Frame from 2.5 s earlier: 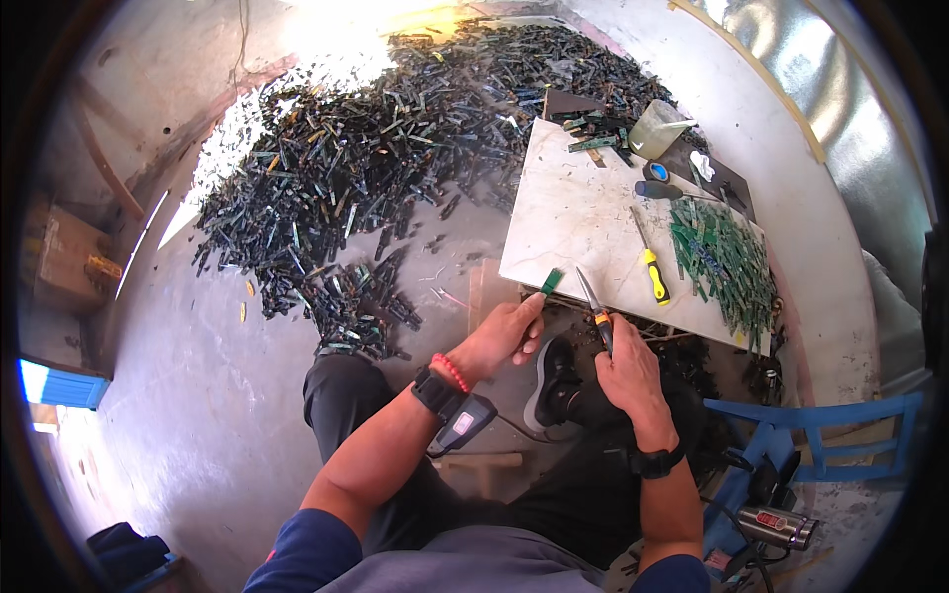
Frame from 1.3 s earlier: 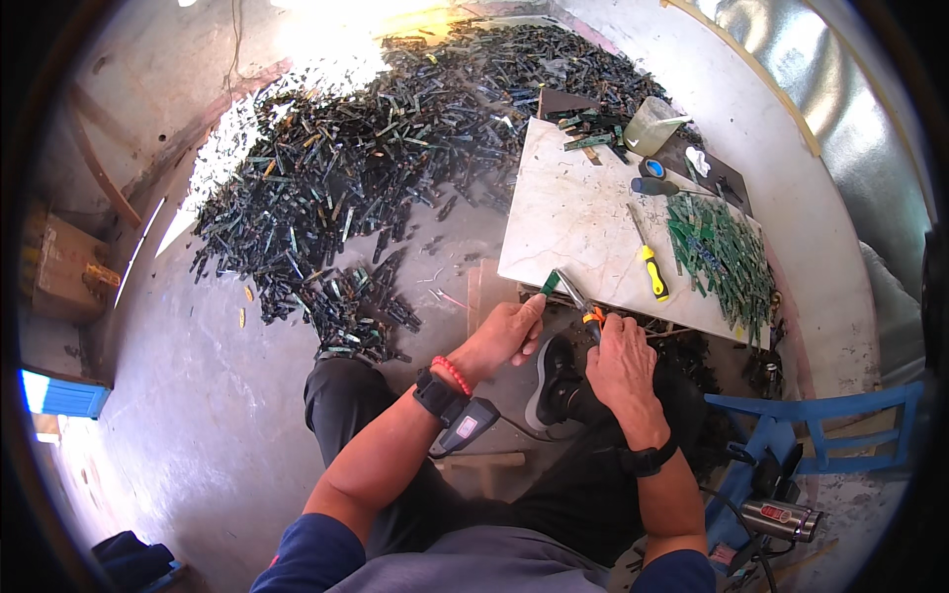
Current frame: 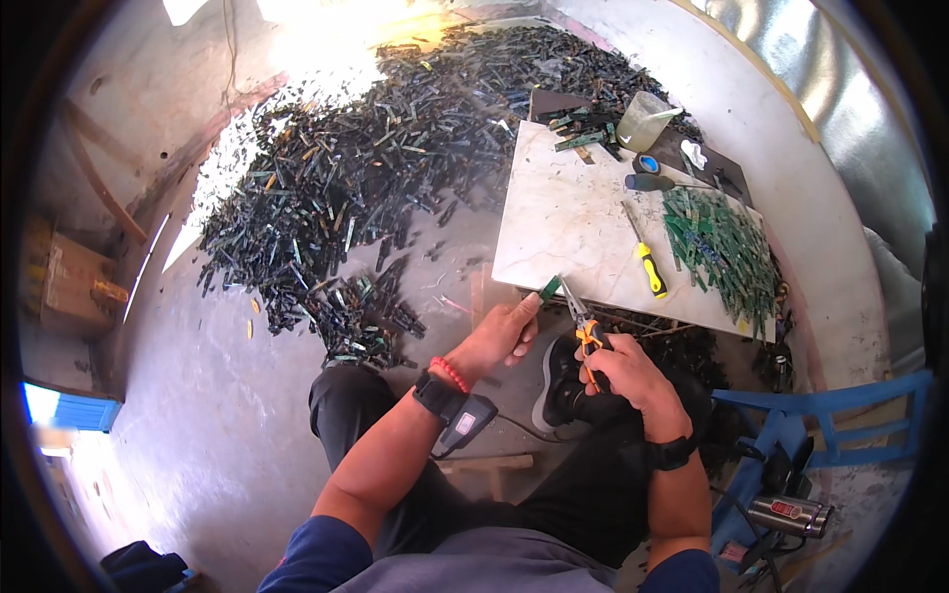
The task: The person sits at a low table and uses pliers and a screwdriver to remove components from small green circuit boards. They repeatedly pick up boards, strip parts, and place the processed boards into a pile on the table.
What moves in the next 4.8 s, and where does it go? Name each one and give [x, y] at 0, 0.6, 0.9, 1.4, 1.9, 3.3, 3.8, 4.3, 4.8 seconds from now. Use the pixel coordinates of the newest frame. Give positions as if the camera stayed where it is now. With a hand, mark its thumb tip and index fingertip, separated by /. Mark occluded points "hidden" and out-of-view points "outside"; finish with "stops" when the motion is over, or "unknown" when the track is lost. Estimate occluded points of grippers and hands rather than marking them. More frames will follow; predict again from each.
orange and black needle-nose pliers: [584, 326] [587, 321] [602, 310] [583, 321] [590, 318] [597, 324] [594, 319] [599, 316] [589, 326]
right hand: [591, 358]/[585, 363] [585, 357]/[602, 340] [615, 334]/[626, 315] [587, 349]/[574, 349] [591, 353]/[610, 325] [597, 360]/[616, 337] [595, 355]/[613, 328] [609, 341]/[622, 320] [603, 353]/[585, 351]

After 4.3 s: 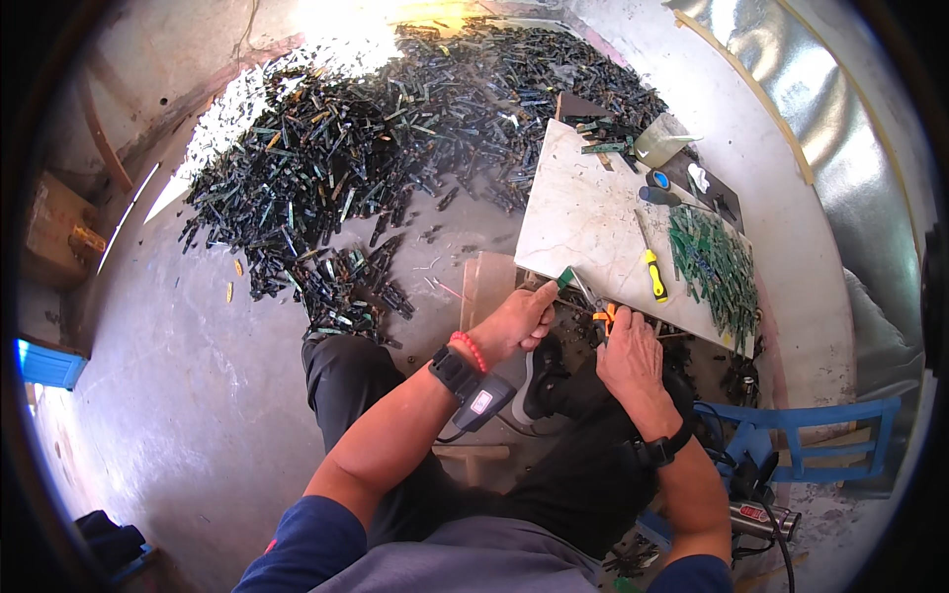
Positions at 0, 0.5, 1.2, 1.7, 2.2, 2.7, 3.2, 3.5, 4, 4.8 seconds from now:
right hand: [609, 338]/[623, 319] [609, 346]/[590, 343] [594, 345]/[597, 331] [603, 336]/[617, 318] [605, 334]/[616, 319] [607, 331]/[617, 316] [613, 340]/[599, 343] [596, 352]/[590, 341] [611, 347]/[627, 312] [607, 342]/[617, 331]

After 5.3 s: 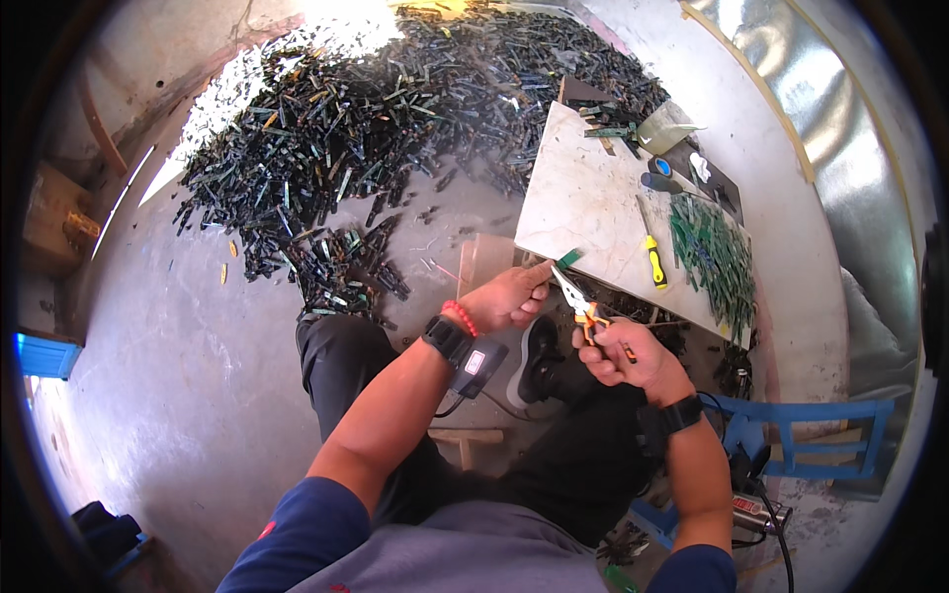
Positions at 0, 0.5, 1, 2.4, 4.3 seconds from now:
orange and black needle-nose pliers: [587, 313] [604, 304] [601, 292] [614, 290] [598, 302]
right hand: [603, 337]/[583, 342] [606, 336]/[613, 321] [612, 326]/[618, 316] [618, 318]/[633, 296] [605, 332]/[600, 322]

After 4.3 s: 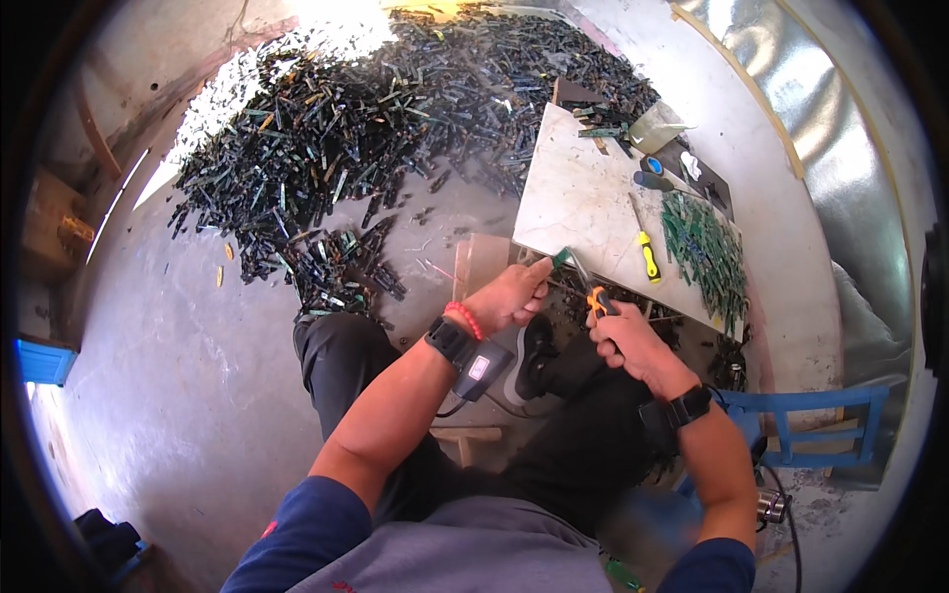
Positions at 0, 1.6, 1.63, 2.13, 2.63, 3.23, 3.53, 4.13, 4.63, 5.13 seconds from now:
small green circuit board: [558, 259] [520, 337] [520, 342] [531, 312] [545, 294] [539, 274] stops
orange and black needle-nose pliers: [596, 298] [591, 413] [587, 416] [555, 343] [583, 326] [596, 325] [594, 314] stops
left hand: [552, 260]/[534, 291] [543, 289]/[515, 320] [547, 290]/[517, 323] [537, 285]/[525, 333] [536, 277]/[516, 323] [525, 269]/[505, 312] [528, 269]/[507, 312] stops
right hand: [603, 327]/[598, 317] [607, 444]/[585, 431] [604, 447]/[581, 433] [546, 379]/[537, 362] [578, 357]/[589, 333] [600, 355]/[604, 324] [595, 347]/[615, 305] [596, 342]/[616, 307] [596, 337]/[605, 315] [599, 339]/[616, 306]

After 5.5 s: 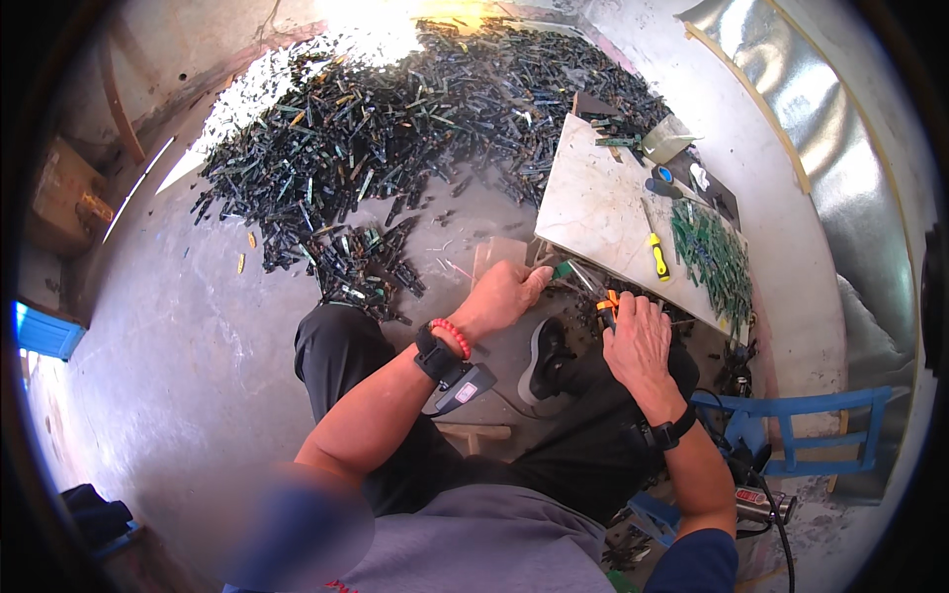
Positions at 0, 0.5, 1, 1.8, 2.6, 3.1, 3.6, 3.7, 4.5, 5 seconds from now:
small green circuit board: [559, 271] [556, 299] [555, 308] [559, 272] [580, 272] [589, 270] [597, 257] [595, 251] [577, 248] [571, 249]
orange and black needle-nose pliers: [607, 302] [615, 325] [611, 364] [573, 351] [678, 259] stops
pale green toothbrush: [685, 136] [685, 136] [685, 136] [685, 136] [685, 136] [685, 136] [685, 136] [685, 136] [690, 148] [719, 134]
left hand: [547, 271]/[525, 301] [549, 282]/[520, 312] [560, 286]/[541, 320] [549, 268]/[530, 301] [570, 268]/[556, 304] [577, 273]/[566, 309] [580, 271]/[568, 308] [577, 265]/[566, 303] [563, 261]/[553, 298] [559, 262]/[551, 298]
right hand: [614, 332]/[627, 300] [630, 349]/[633, 333] [615, 401]/[599, 389] [571, 380]/[562, 375] [671, 265]/[684, 269] [582, 268]/[574, 281] [655, 198]/[661, 195] [706, 156]/[723, 157] [702, 161]/[695, 169] [724, 165]/[717, 165]

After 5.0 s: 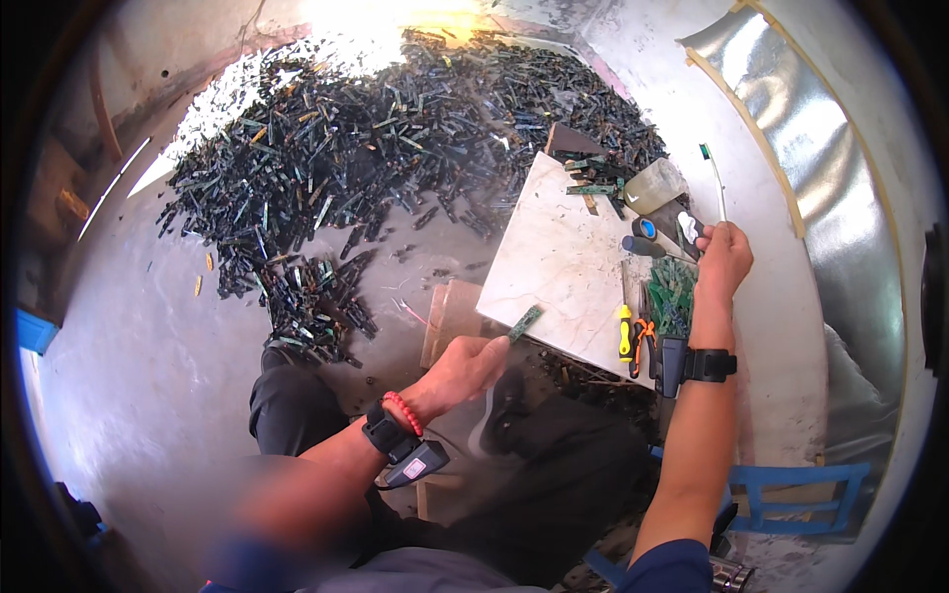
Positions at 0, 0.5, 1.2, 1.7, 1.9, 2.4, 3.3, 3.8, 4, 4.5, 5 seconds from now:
small green circuit board: [523, 323] [522, 323] [530, 312] [523, 305] [522, 305] [524, 303] [518, 304] [516, 309] stops
pale green toothbrush: [718, 185] [722, 189] [594, 319] [552, 328] [548, 329] [543, 338] [552, 335] [553, 332] [555, 333] [564, 332] [590, 330]
left hand: [507, 338]/[495, 376] [512, 335]/[501, 374] [517, 328]/[509, 364] [504, 317]/[500, 353] [502, 317]/[495, 353] [499, 314]/[491, 354] [491, 314]/[489, 348] [490, 313]/[488, 340] [489, 314]/[486, 338] [487, 320]/[477, 342] [492, 320]/[486, 348]
right hand: [719, 223]/[711, 221] [701, 230]/[701, 230] [611, 368]/[599, 368] [575, 368]/[568, 367] [571, 371]/[565, 368] [567, 380]/[561, 380] [578, 373]/[575, 376] [575, 374]/[567, 381] [576, 374]/[566, 381] [583, 376]/[573, 381] [603, 372]/[596, 377]

